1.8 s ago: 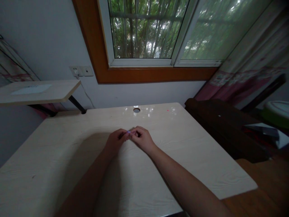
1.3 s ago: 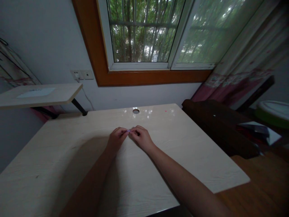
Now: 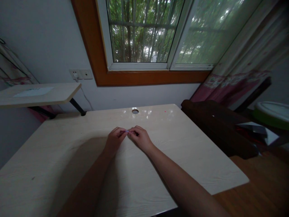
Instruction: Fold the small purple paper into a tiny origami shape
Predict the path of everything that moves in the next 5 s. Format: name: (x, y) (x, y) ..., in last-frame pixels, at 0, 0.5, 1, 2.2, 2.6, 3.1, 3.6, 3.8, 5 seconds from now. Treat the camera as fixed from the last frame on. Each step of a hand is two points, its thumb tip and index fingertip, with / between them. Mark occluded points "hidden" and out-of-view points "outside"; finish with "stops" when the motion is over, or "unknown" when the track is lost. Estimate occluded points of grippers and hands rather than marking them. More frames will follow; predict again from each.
left hand: (127, 133)/(127, 133) (126, 133)/(126, 134) (127, 133)/(126, 135) (126, 136)/(123, 138) (126, 137)/(122, 139) (126, 135)/(122, 137) (124, 132)/(121, 134) (126, 133)/(123, 135) (127, 134)/(125, 136)

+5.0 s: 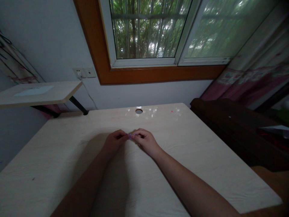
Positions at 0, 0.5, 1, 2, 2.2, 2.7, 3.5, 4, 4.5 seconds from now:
left hand: (130, 137)/(127, 139) (128, 135)/(127, 137) (129, 136)/(126, 132) (128, 136)/(126, 132) (129, 137)/(127, 133) (129, 136)/(127, 133) (131, 137)/(128, 135) stops

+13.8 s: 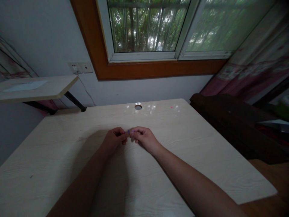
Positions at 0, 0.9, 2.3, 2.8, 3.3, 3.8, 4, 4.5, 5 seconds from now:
left hand: (129, 135)/(123, 137) (126, 132)/(122, 135) (128, 133)/(124, 136) (129, 132)/(125, 136) (129, 135)/(124, 137) (129, 134)/(125, 136) (129, 135)/(124, 137) (129, 132)/(126, 134) (127, 130)/(125, 131)
right hand: (130, 134)/(130, 135) (136, 126)/(134, 128) (136, 127)/(136, 128) (131, 133)/(130, 132) (131, 134)/(131, 134) (131, 133)/(131, 134) (131, 134)/(131, 135) (131, 132)/(132, 133) (131, 132)/(131, 131)

